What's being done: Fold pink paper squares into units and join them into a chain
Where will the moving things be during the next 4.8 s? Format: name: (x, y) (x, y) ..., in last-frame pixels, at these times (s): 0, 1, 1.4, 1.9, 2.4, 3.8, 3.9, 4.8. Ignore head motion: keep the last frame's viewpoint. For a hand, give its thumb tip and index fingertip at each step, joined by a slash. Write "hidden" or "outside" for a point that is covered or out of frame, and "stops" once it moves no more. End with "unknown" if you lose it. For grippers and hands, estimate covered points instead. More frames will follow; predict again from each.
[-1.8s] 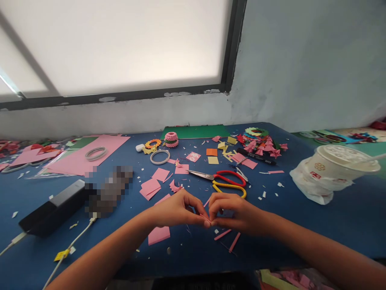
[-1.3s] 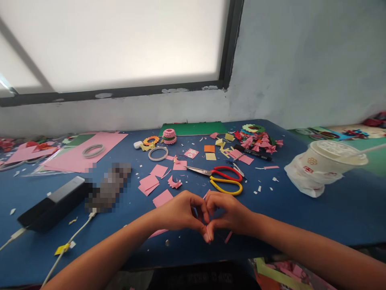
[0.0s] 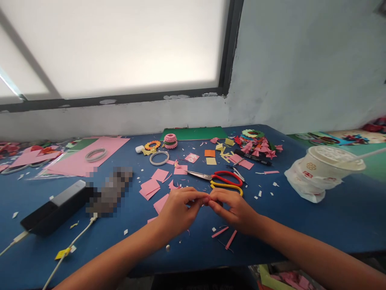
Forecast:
small folded pink paper unit: (207, 200) (211, 201) (209, 204) (207, 201) (203, 197) (205, 181) (206, 180) (200, 188)
longer chain of pink paper units: (173, 187) (173, 187) (173, 187) (173, 187) (173, 187) (187, 185) (194, 195) (192, 194)
left hand: (204, 199)/(213, 200) (211, 201)/(216, 198) (212, 206)/(211, 207) (208, 202)/(208, 206) (205, 200)/(206, 196) (187, 188)/(193, 183) (188, 197)/(198, 194) (192, 190)/(197, 190)
right hand: (209, 202)/(208, 209) (210, 203)/(207, 208) (208, 209)/(211, 218) (206, 207)/(211, 199) (205, 198)/(203, 197) (206, 183)/(206, 183) (207, 182)/(206, 182) (204, 189)/(202, 191)

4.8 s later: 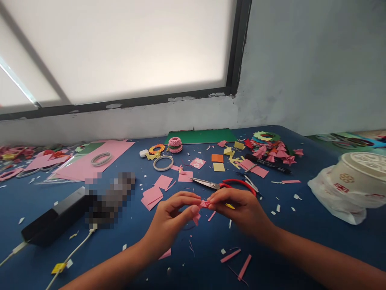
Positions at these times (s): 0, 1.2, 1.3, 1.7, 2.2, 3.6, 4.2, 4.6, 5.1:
longer chain of pink paper units: (198, 211) (198, 220) (198, 220) (198, 221) (198, 222) (206, 225) (213, 242) (212, 248) (211, 245)
left hand: (197, 206)/(203, 206) (204, 211)/(203, 211) (203, 210)/(203, 210) (204, 211)/(205, 211) (204, 210)/(206, 209) (204, 236)/(213, 244) (206, 256)/(216, 248) (203, 247)/(222, 260) (204, 247)/(210, 249)
right hand: (211, 206)/(210, 207) (204, 212)/(205, 210) (204, 210)/(205, 208) (205, 211)/(205, 209) (203, 212)/(204, 211) (213, 227)/(202, 224) (231, 251)/(208, 251) (233, 254)/(211, 255) (216, 246)/(211, 244)

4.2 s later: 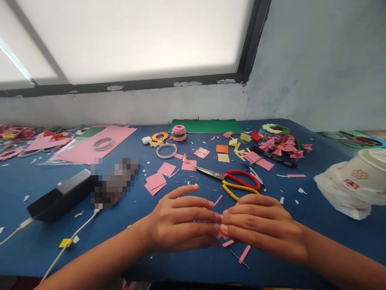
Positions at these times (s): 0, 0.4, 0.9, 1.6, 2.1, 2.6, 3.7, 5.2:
longer chain of pink paper units: (220, 226) (222, 232) (219, 230) (216, 239) (211, 243) (212, 246) (214, 243) (204, 213)
left hand: (211, 239)/(221, 233) (210, 231)/(231, 244) (210, 231)/(217, 233) (215, 244)/(213, 239) (205, 248)/(208, 249) (209, 250)/(215, 255) (214, 254)/(210, 249) (210, 206)/(213, 208)
right hand: (240, 236)/(217, 235) (242, 239)/(219, 239) (223, 231)/(217, 228) (234, 237)/(220, 237) (226, 248)/(220, 248) (220, 245)/(216, 251) (225, 246)/(217, 245) (214, 205)/(210, 215)

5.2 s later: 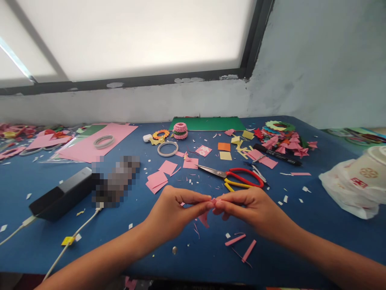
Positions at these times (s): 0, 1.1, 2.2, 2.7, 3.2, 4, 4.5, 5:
longer chain of pink paper units: (207, 212) (217, 220) (208, 217) (211, 200) (212, 196) (211, 197) (221, 199) (221, 196)
left hand: (213, 205)/(216, 207) (214, 226)/(215, 228) (216, 206)/(221, 213) (213, 196)/(217, 193) (213, 204)/(216, 195) (214, 199)/(218, 194) (215, 196)/(217, 199) (219, 202)/(220, 195)
right hand: (217, 204)/(213, 214) (226, 232)/(218, 227) (219, 206)/(217, 215) (221, 193)/(213, 203) (216, 194)/(214, 194) (214, 200)/(214, 197) stops

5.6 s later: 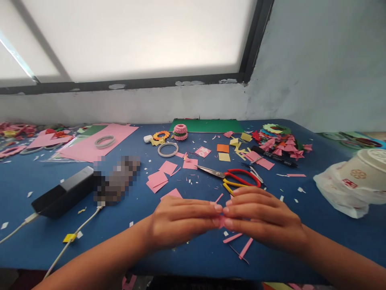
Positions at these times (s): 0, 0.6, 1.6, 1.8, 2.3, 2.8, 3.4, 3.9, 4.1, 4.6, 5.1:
longer chain of pink paper units: (221, 217) (219, 233) (214, 197) (217, 188) (234, 187) (234, 189) (226, 196) (224, 202) (225, 205) (228, 210) (225, 209)
short chain of pink paper units: (186, 158) (186, 158) (186, 158) (186, 158) (186, 155) (208, 182) (208, 194) (207, 197) (208, 199) stops
left hand: (213, 228)/(226, 234) (219, 238)/(222, 251) (215, 204)/(213, 200) (193, 166)/(192, 165) (189, 156)/(189, 157) (211, 176)/(210, 184) (209, 191)/(213, 189) (211, 191)/(213, 192) (214, 193)/(215, 197) (215, 193)/(218, 199) (213, 194)/(216, 201)
right hand: (231, 229)/(220, 236) (238, 246)/(229, 258) (215, 200)/(209, 196) (216, 189)/(214, 188) (223, 176)/(222, 172) (228, 176)/(227, 176) (219, 186)/(218, 185) (213, 193)/(213, 194) (213, 194)/(215, 197) (215, 197)/(225, 198) (214, 198)/(219, 199)

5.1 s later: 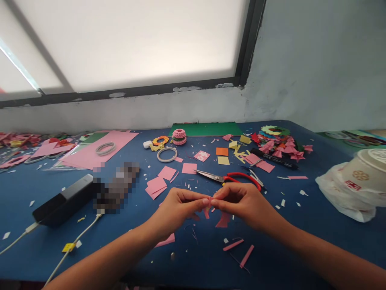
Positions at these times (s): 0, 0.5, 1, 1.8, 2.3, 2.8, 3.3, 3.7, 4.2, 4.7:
longer chain of pink paper units: (223, 216) (221, 216) (222, 216) (222, 218) (222, 216) (222, 210) (223, 214) (225, 214) (225, 214) (219, 228)
short chain of pink paper units: (207, 207) (207, 210) (206, 209) (205, 209) (205, 212) (206, 206) (205, 209) (206, 209) (205, 208) (213, 229)
left hand: (211, 201)/(214, 208) (213, 204)/(217, 206) (213, 201)/(217, 205) (212, 204)/(216, 205) (211, 209)/(216, 211) (207, 203)/(215, 199) (209, 207)/(215, 209) (210, 208)/(216, 205) (209, 206)/(214, 203) (213, 242)/(223, 245)
right hand: (211, 205)/(217, 206) (210, 207)/(213, 207) (211, 203)/(217, 204) (211, 206)/(214, 204) (213, 206)/(211, 205) (217, 200)/(213, 204) (218, 204)/(214, 207) (217, 203)/(215, 208) (216, 202)/(211, 206) (224, 236)/(216, 236)

